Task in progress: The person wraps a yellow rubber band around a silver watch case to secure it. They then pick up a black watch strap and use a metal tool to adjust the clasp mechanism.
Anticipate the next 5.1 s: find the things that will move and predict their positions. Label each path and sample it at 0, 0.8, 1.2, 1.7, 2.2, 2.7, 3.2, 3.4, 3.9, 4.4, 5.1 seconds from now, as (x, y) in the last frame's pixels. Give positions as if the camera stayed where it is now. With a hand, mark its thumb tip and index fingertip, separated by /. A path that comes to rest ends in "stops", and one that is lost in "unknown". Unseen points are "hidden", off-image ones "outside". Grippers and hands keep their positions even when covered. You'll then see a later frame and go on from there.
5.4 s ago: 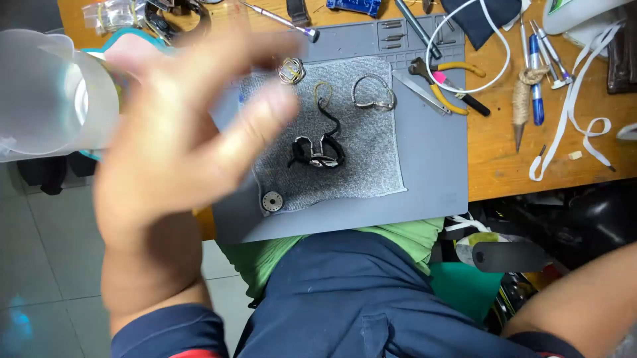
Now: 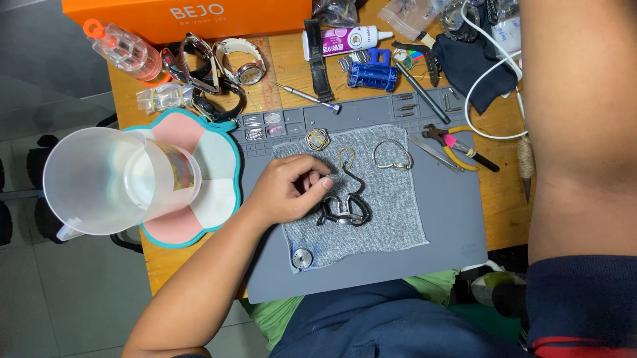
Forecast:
silver watch case: (317, 139) (317, 139) (317, 139) (317, 139) (317, 139) (317, 147) (336, 151) (324, 146) (320, 142) (329, 139) (349, 154)
yellow rubber band: (346, 158) (346, 158) (346, 158) (346, 158) (346, 158) (346, 158) (346, 158) (346, 158) (344, 144) (380, 133) (397, 145)
slim silver bracelet watch: (392, 155) (392, 155) (392, 155) (392, 155) (389, 154) (373, 171) (378, 170) stops
left hand: (328, 181)/(328, 176) (331, 193)/(332, 183) (338, 229)/(339, 189) (343, 217)/(332, 208) (350, 223)/(329, 199) (321, 159)/(306, 144) (339, 164)/(336, 141) (331, 157)/(326, 134) (329, 156)/(322, 128) (328, 156)/(327, 123) (336, 168)/(336, 145)

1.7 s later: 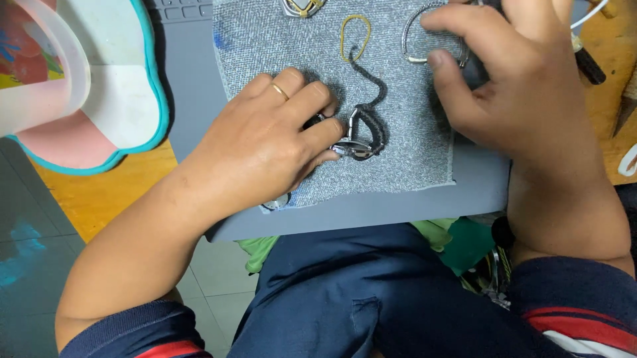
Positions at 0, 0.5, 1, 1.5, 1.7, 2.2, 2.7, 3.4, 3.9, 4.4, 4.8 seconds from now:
silver watch case: (302, 6) (302, 6) (300, 6) (337, 15) (314, 1) outside outside (363, 25) (368, 55) (372, 54) (374, 65)
yellow rubber band: (355, 38) (355, 38) (355, 38) (355, 38) (355, 38) outside outside (480, 9) outside outside outside
slim silver bracelet watch: (428, 38) (452, 28) (402, 64) (412, 66) stops
left hand: (338, 143)/(322, 128) (349, 158)/(318, 115) (308, 35)/outside (339, 48)/outside (327, 32)/outside (323, 28)/outside (317, 26)/outside (332, 56)/outside (351, 93)/(359, 20) (344, 82)/(347, 45) (342, 82)/(345, 58)
right hand: (435, 51)/(435, 23) (460, 46)/(462, 31) (413, 65)/(405, 71) (436, 31)/(433, 16) (392, 18)/outside outside (460, 16)/(435, 53) (383, 56)/(440, 31) (375, 94)/(419, 26) (386, 93)/(425, 20) (389, 99)/(427, 31)

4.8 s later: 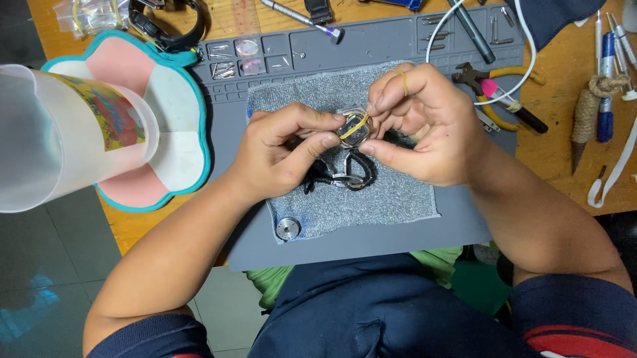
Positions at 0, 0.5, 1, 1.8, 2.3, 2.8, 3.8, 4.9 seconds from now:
silver watch case: (354, 127) (353, 128) (353, 125) (355, 130) (352, 123) (352, 126) (357, 123) (353, 114)
yellow rubber band: (404, 83) (407, 87) (409, 86) (405, 99) (396, 87) (387, 97) (384, 97) (401, 82)
left hand: (334, 138)/(336, 123) (332, 133)/(336, 123) (330, 131)/(334, 119) (329, 134)/(335, 124) (324, 130)/(331, 120) (328, 130)/(332, 120) (334, 135)/(337, 111) (331, 134)/(334, 95)
right hand: (368, 149)/(385, 107) (365, 150)/(388, 112) (362, 149)/(388, 109) (359, 157)/(391, 126) (356, 140)/(369, 104) (357, 146)/(372, 119) (357, 139)/(362, 108) (356, 134)/(379, 92)

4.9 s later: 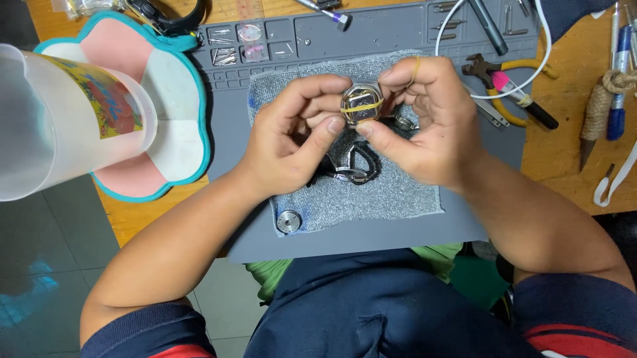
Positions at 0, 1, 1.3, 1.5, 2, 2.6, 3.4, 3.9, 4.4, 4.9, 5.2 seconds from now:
silver watch case: (361, 104) (350, 101) (353, 117) (354, 120) (341, 90) (311, 58) (332, 81) (336, 92) (294, 51) (314, 82) (343, 121)
yellow rubber band: (414, 71) (385, 90) (362, 115) (360, 124) (346, 121) (336, 106) (334, 124) (347, 112) (325, 80) (341, 104) (367, 106)
left hand: (338, 125)/(341, 83) (349, 120)/(348, 81) (355, 132)/(362, 99) (352, 133)/(363, 85) (337, 111)/(343, 70) (301, 75)/(307, 33) (324, 99)/(328, 54) (331, 113)/(329, 67) (286, 70)/(285, 27) (302, 98)/(312, 54) (335, 136)/(348, 95)
right hand: (363, 125)/(389, 81) (370, 136)/(383, 110) (368, 156)/(361, 141) (371, 156)/(365, 152) (359, 169)/(357, 158) (348, 171)/(364, 160) (333, 173)/(353, 167) (352, 123)/(359, 125) (366, 117)/(375, 132) (367, 108)/(367, 129) (374, 90)/(381, 110)

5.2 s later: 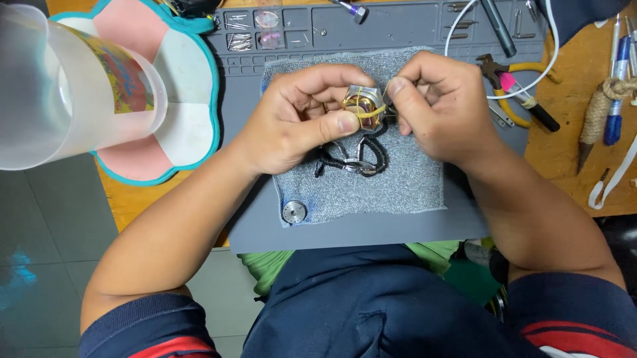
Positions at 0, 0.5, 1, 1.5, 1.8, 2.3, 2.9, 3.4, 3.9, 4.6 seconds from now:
silver watch case: (363, 108) (381, 120) (371, 106) (370, 101) (371, 101) (375, 99) (373, 98) (371, 98) (357, 95) (356, 82)
yellow rubber band: (383, 97) (396, 101) (377, 98) (374, 94) (376, 93) (383, 89) (387, 86) (380, 91) (368, 99) (358, 106)
left hand: (355, 123)/(369, 83) (374, 138)/(391, 105) (370, 120)/(380, 83) (368, 119)/(378, 76) (370, 124)/(380, 71) (347, 97)/(376, 78) (353, 92)/(350, 101) (367, 118)/(361, 106) (363, 110)/(338, 119) (353, 92)/(348, 101)
right hand: (391, 82)/(397, 102) (403, 74)/(406, 103) (391, 107)/(382, 89) (378, 114)/(376, 86) (381, 111)/(372, 81) (386, 108)/(381, 79) (385, 110)/(384, 70) (383, 110)/(375, 76) (377, 120)/(363, 94) (379, 115)/(364, 106)

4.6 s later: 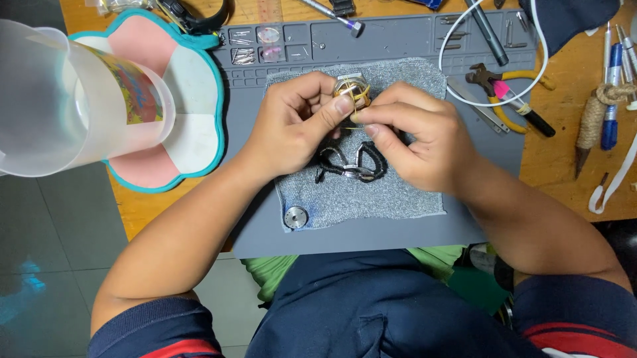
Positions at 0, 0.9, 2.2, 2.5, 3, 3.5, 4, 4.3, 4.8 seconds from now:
silver watch case: (351, 92) (326, 61) (345, 83) (343, 88) (352, 98) (356, 115) (359, 134) (357, 133) (324, 90)
yellow rubber band: (353, 115) (344, 104) (356, 96) (352, 104) (356, 121) (360, 129) (357, 146) (356, 148) (345, 119)
left hand: (348, 102)/(344, 111) (312, 68)/(315, 84) (342, 92)/(353, 67) (341, 97)/(351, 80) (342, 104)/(360, 84) (348, 121)/(352, 104) (354, 141)/(370, 98) (350, 135)/(367, 120) (308, 96)/(341, 79)
right hand: (373, 123)/(359, 115) (354, 163)/(366, 153) (349, 137)/(365, 123) (349, 139)/(364, 126) (349, 158)/(366, 147) (351, 171)/(367, 155) (355, 206)/(371, 183) (360, 209)/(373, 188) (375, 131)/(378, 147)

